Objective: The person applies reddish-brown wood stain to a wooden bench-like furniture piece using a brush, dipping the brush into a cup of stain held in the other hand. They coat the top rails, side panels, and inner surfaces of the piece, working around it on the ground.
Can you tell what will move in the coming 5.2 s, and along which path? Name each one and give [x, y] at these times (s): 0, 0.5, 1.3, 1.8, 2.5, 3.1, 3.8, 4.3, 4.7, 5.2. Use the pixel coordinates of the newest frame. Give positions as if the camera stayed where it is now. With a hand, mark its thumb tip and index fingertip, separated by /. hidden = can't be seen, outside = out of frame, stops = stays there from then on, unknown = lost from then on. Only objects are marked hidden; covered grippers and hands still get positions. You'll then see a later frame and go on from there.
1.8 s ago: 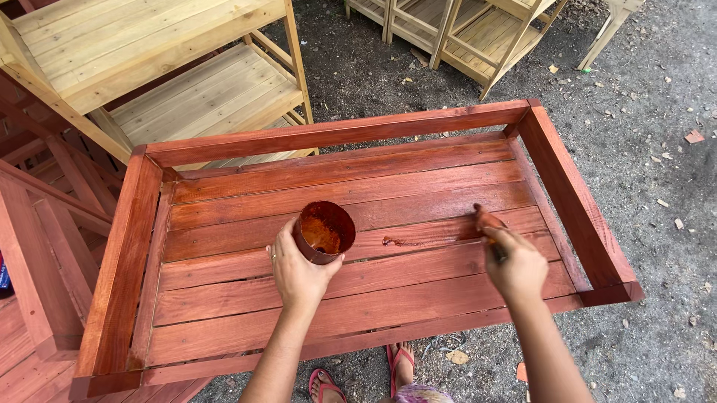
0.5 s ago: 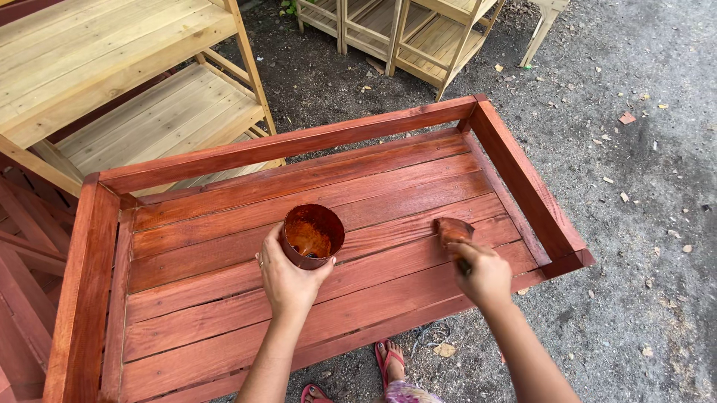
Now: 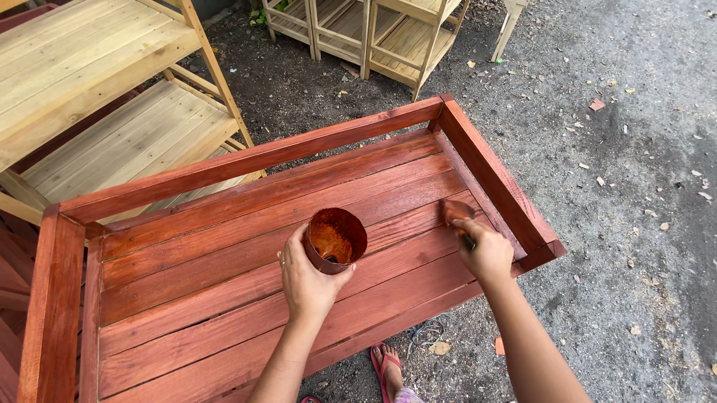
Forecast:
stained round plastic cup: [335, 240] [356, 241] [376, 232] [374, 234] [372, 230] [371, 231] [260, 239] [97, 344] [161, 333] [173, 346]
cloth-wrapped brush with yellow and black handle: [460, 223] [456, 212] [433, 236] [445, 232] [456, 218] [457, 224] [372, 250] [211, 299] [283, 257] [294, 255]
left hand: [351, 263]/[306, 226] [369, 266]/[329, 224] [389, 257]/[352, 212] [386, 259]/[350, 213] [385, 256]/[348, 209] [385, 257]/[348, 212] [288, 256]/[230, 232] [158, 338]/[51, 356] [205, 336]/[119, 347] [217, 345]/[133, 372]
right hand: [458, 232]/[456, 221] [454, 223]/[453, 210] [433, 250]/[432, 238] [443, 248]/[441, 232] [452, 238]/[450, 219] [453, 244]/[450, 229] [364, 269]/[364, 259] [203, 319]/[206, 308] [286, 252]/[289, 248] [299, 250]/[298, 249]

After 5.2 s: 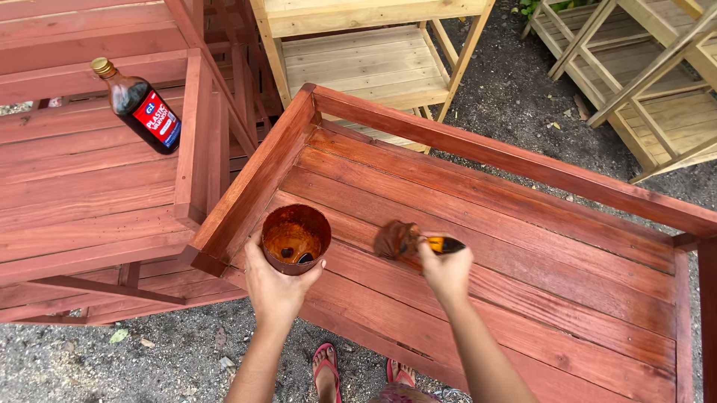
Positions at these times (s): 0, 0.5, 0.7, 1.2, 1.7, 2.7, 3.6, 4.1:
stained round plastic cup: [296, 238] [286, 243] [307, 232] [274, 257] [265, 258] [287, 237] [276, 249] [273, 258]
cloth-wrapped brush with yellow and black handle: [414, 242] [382, 230] [483, 266] [362, 210] [333, 207] [316, 246] [360, 203] [342, 207]
left hand: [321, 263]/[264, 234] [315, 264]/[255, 236] [334, 253]/[277, 226] [305, 276]/[240, 255] [294, 275]/[226, 256] [284, 254]/[266, 228] [297, 277]/[241, 241] [298, 279]/[236, 252]
right hand: [422, 241]/[422, 240] [388, 228]/[389, 222] [490, 265]/[489, 261] [366, 207]/[369, 205] [332, 205]/[339, 201] [307, 252]/[302, 234] [368, 206]/[368, 200] [345, 208]/[346, 202]

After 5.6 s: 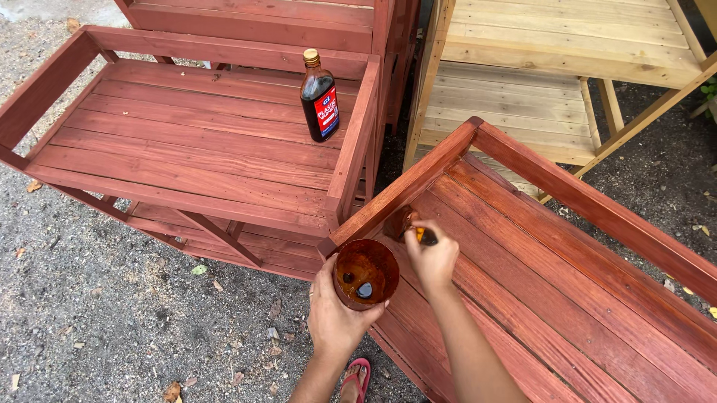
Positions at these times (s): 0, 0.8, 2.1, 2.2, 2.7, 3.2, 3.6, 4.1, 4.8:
stained round plastic cup: [365, 274] [381, 294] [475, 293] [483, 292] [555, 319] [531, 346] [510, 303] [497, 284] [480, 273]
cloth-wrapped brush with yellow and black handle: [409, 227] [455, 252] [516, 338] [521, 341] [586, 400] [573, 398] [612, 396] outside [495, 371]
left hand: [386, 304]/[334, 253] [388, 330]/[356, 264] [475, 305]/[475, 260] [482, 304]/[482, 263] [545, 315]/[562, 310] [510, 345]/[557, 343] [493, 332]/[505, 270] [496, 321]/[481, 253] [484, 315]/[464, 246]
right hand: [417, 225]/[419, 218] [461, 252]/[464, 249] [508, 332]/[522, 321] [511, 335]/[532, 324] [571, 378]/[596, 366] [562, 375]/[563, 364] outside outside [487, 401]/[490, 381]

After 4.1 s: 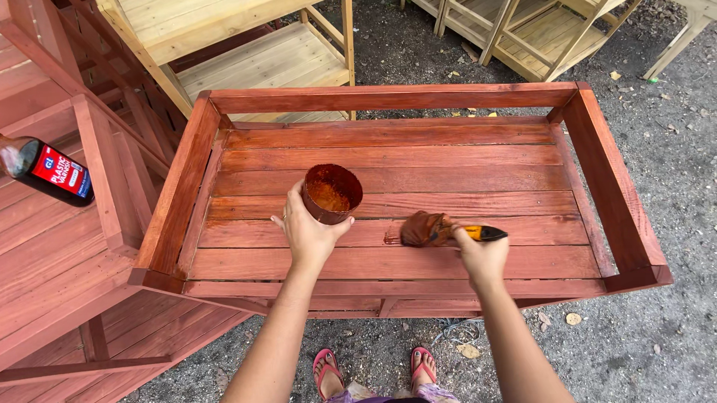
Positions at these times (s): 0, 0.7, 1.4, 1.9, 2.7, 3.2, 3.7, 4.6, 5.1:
stained round plastic cup: [332, 194] [315, 196] [340, 192] [367, 202] [406, 206] [430, 211] [432, 223] [440, 229] [344, 211]
cloth-wrapped brush with yellow and black handle: [448, 232] [375, 249] [411, 254] [392, 266] [496, 243] [477, 246] [535, 262] [544, 261] [475, 246]
left hand: [352, 218]/[305, 182] [340, 220]/[289, 187] [363, 217]/[314, 180] [386, 230]/[341, 187] [422, 237]/[383, 186] [444, 243]/[408, 190] [446, 254]/[412, 198] [451, 261]/[421, 204] [370, 236]/[323, 198]
right hand: [456, 228]/[461, 230] [387, 272]/[377, 257] [419, 271]/[412, 259] [395, 283]/[390, 271] [489, 260]/[489, 246] [471, 271]/[469, 254] [528, 277]/[529, 264] [538, 274]/[544, 263] [459, 258]/[463, 248]

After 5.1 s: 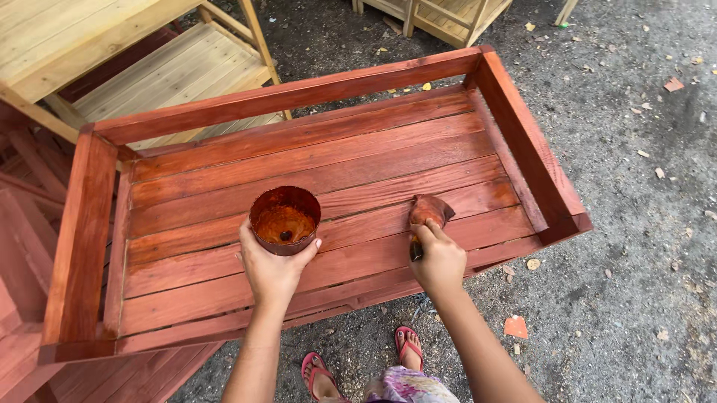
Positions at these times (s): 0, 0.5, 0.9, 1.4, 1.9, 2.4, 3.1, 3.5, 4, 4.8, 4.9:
stained round plastic cup: [285, 221] [131, 298] [167, 291] [222, 265] [181, 294] [220, 267] [225, 261] [251, 247] [187, 294] [157, 335] [164, 325]
cloth-wrapped brush with yellow and black handle: [425, 223] [241, 271] [299, 230] [362, 215] [251, 240] [350, 208] [391, 202] [453, 189] [302, 230] [233, 229] [261, 221]
left hand: [317, 239]/[259, 212] [192, 294]/[96, 305] [214, 294]/[126, 297] [259, 274]/[185, 267] [226, 298]/[144, 302] [257, 275]/[186, 270] [262, 269]/[190, 264] [285, 258]/[218, 248] [232, 298]/[157, 299] [199, 336]/[115, 350] [204, 328]/[118, 337]
right hand: [412, 238]/[414, 228] [246, 302]/[237, 282] [301, 228]/[300, 223] [367, 213]/[365, 210] [258, 243]/[252, 238] [356, 211]/[351, 204] [396, 206]/[394, 197] [460, 185]/[461, 179] [304, 225]/[301, 223] [229, 224]/[236, 218] [257, 215]/[261, 209]

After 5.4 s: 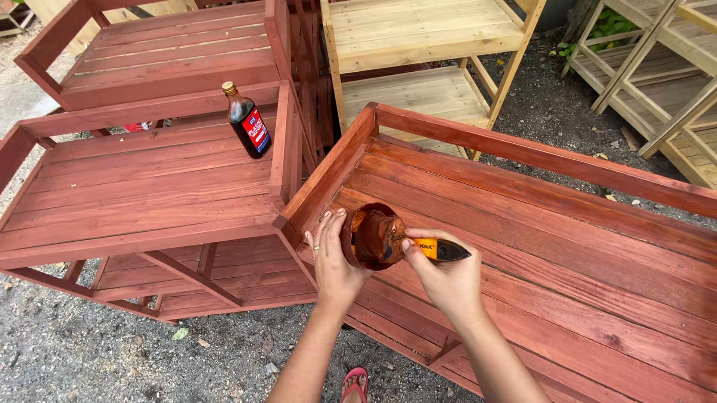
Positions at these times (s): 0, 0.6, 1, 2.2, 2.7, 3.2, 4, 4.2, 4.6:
stained round plastic cup: [370, 236] [354, 218] [358, 203] [326, 264] [313, 274] [314, 272] [312, 272] [321, 264] [326, 254]
cloth-wrapped brush with yellow and black handle: [412, 244] [380, 247] [381, 233] [432, 248] [385, 229] [375, 232] [384, 222] [373, 227] [495, 280]
left hand: [377, 261]/[341, 214] [355, 223]/[334, 207] [355, 211]/[348, 187] [349, 280]/[298, 253] [340, 291]/[289, 266] [338, 289]/[288, 262] [337, 292]/[287, 262] [346, 284]/[296, 252] [356, 270]/[304, 244]
right hand: [408, 244]/[406, 233] [367, 249]/[362, 231] [369, 232]/[368, 215] [435, 251]/[437, 241] [388, 233]/[389, 225] [378, 233]/[378, 226] [386, 220]/[387, 215] [376, 224]/[378, 222] [497, 275]/[501, 272]

